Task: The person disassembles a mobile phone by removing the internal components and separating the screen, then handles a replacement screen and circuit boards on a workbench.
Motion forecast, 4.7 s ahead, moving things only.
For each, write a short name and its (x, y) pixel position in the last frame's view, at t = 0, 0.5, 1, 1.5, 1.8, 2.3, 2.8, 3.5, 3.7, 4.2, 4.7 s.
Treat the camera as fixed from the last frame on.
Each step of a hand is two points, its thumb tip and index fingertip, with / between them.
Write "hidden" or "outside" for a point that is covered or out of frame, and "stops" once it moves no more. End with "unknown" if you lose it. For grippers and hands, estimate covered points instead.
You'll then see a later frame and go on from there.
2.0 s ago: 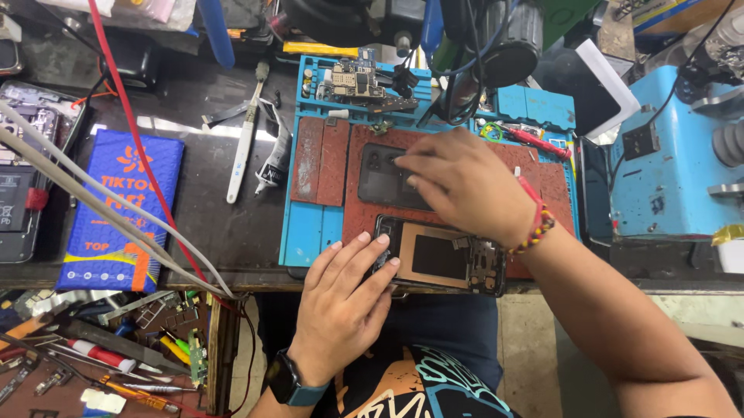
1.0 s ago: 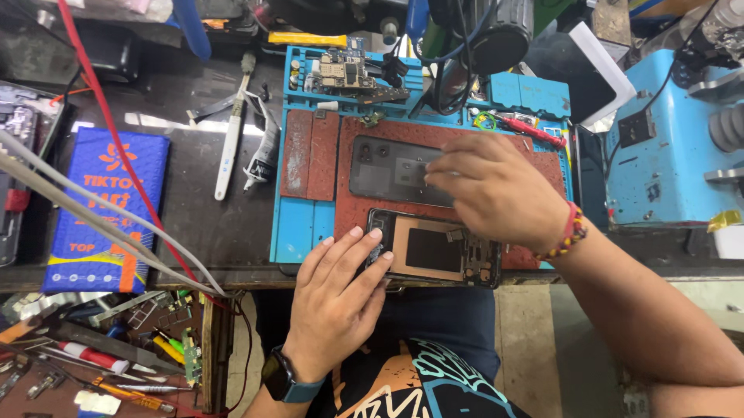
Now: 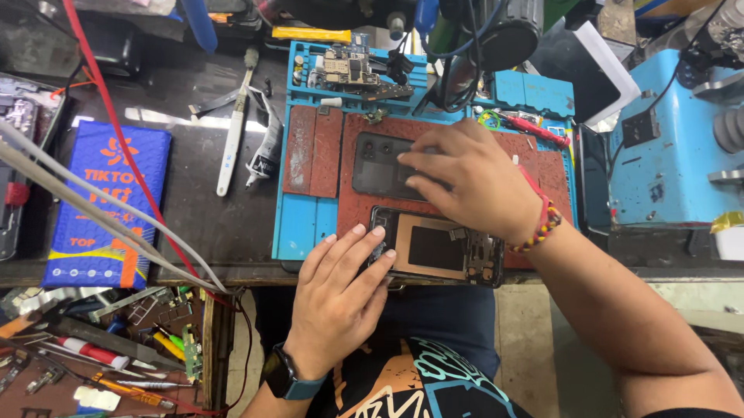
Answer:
right hand: (416, 183)/(406, 164) (465, 170)/(454, 163) (459, 181)/(437, 174) (439, 196)/(424, 178) (444, 170)/(431, 160) (450, 170)/(448, 159) (486, 155)/(486, 146) (446, 163)/(439, 153) (498, 145)/(495, 137) (517, 150)/(516, 137) (490, 229)/(488, 195)

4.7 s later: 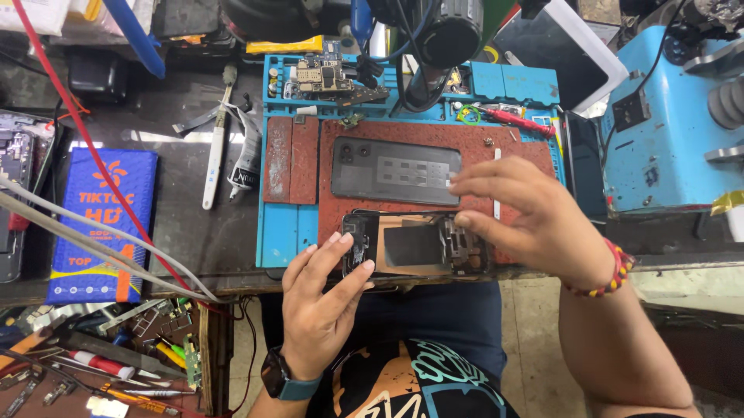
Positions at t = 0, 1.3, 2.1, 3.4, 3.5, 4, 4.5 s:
black phone midframe: (416, 245) (407, 241) (409, 242) (416, 245) (415, 245) (418, 242) (518, 152)
left hand: (367, 283)/(368, 262) (365, 282)/(368, 263) (364, 282)/(369, 265) (368, 281)/(374, 267) (367, 281)/(373, 267) (366, 282)/(351, 259) (354, 279)/(334, 256)
right hand: (462, 225)/(458, 191) (432, 171)/(427, 162) (430, 179)/(424, 166) (445, 278)/(437, 222) (450, 286)/(437, 211) (450, 280)/(436, 234) (539, 189)/(538, 149)

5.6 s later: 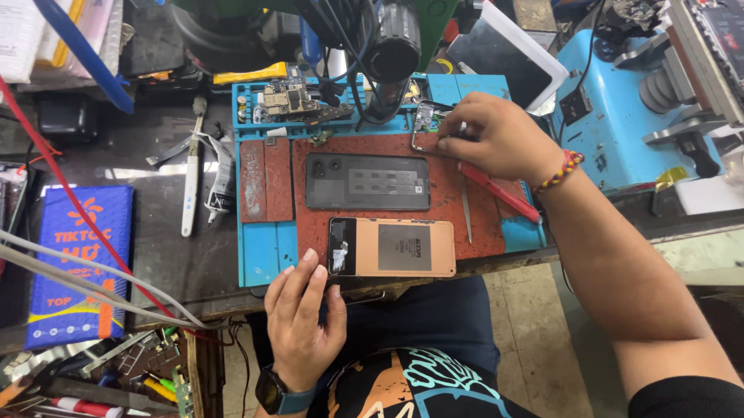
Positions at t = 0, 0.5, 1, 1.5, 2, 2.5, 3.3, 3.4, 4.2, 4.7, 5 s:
light blue phone back cover with dark inner side: (367, 182) (367, 182) (368, 183) (426, 172) (416, 192) (430, 190) stops
black phone midframe: (459, 130) (468, 135) (477, 137) (477, 137) (477, 137) (477, 137) (477, 137) (477, 137) (490, 138) (499, 129) (499, 129)
black phone screen with copper backing: (392, 247) (392, 247) (392, 247) (391, 250) (399, 251) (402, 252) (438, 225) (416, 252) (412, 215) (408, 190) (406, 190)
left hand: (334, 288)/(320, 266) (332, 288)/(320, 267) (333, 290)/(322, 267) (346, 286)/(338, 268) (347, 285)/(349, 273) (349, 289)/(351, 275) (342, 286)/(300, 260) (347, 288)/(294, 259) (346, 287)/(336, 263) (343, 288)/(337, 265) (340, 288)/(334, 265)
right hand: (446, 149)/(445, 136) (514, 130)/(516, 113) (405, 220)/(389, 162) (461, 207)/(450, 159) (444, 228)/(433, 170) (434, 307)/(417, 264) (499, 236)/(487, 214) (475, 249)/(466, 227) (533, 141)/(530, 130) (447, 212)/(437, 207) (429, 236)/(423, 201)

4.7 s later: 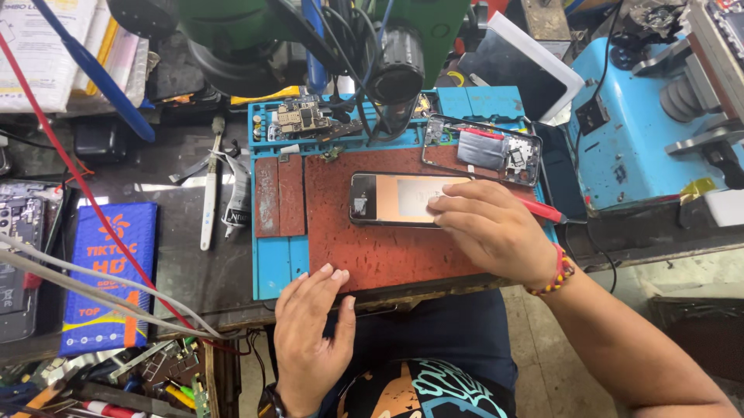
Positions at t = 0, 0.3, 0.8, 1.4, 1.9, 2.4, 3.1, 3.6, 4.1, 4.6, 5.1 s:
light blue phone back cover with dark inner side: (410, 223) (410, 223) (401, 212) (410, 263) (441, 234) (439, 228) (489, 187) (477, 146) stops
black phone screen with copper backing: (410, 200) (408, 200) (402, 205) (404, 261) (479, 215) (520, 138) (495, 131) (481, 118) stops
phone display assembly with silver back plate: hidden hidden hidden hidden hidden hidden outside outside (743, 44) (596, 133) (387, 260)
left hand: (347, 297)/(341, 274) (345, 296)/(338, 274) (348, 295)/(341, 269) (416, 269)/(355, 204) (442, 280)/(373, 183) (430, 270)/(421, 192) (471, 241)/(492, 163) (483, 182)/(507, 134) (443, 221)/(447, 170) (399, 278)/(377, 216) (366, 272)/(347, 228)
right hand: (449, 222)/(439, 216) (431, 245)/(425, 210) (427, 242)/(420, 188) (430, 336)/(402, 273) (492, 247)/(473, 221) (538, 164)/(537, 126) (521, 138)/(517, 116) (701, 108)/(733, 70) (710, 113)/(717, 98) unknown

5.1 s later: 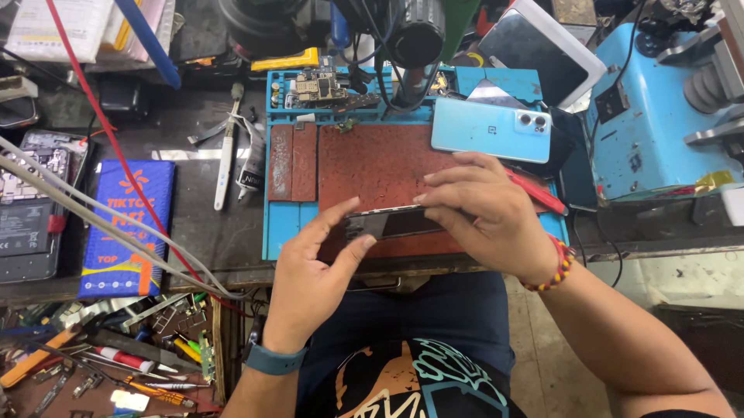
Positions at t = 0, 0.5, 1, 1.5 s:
phone display assembly with silver back plate: (389, 222) (397, 217) (400, 203) (406, 192)
left hand: (370, 242)/(354, 199) (350, 230)/(343, 203) (358, 227)/(343, 195) (368, 219)/(350, 180)
right hand: (430, 215)/(425, 204) (492, 193)/(490, 172) (488, 207)/(496, 179) (513, 229)/(503, 202)

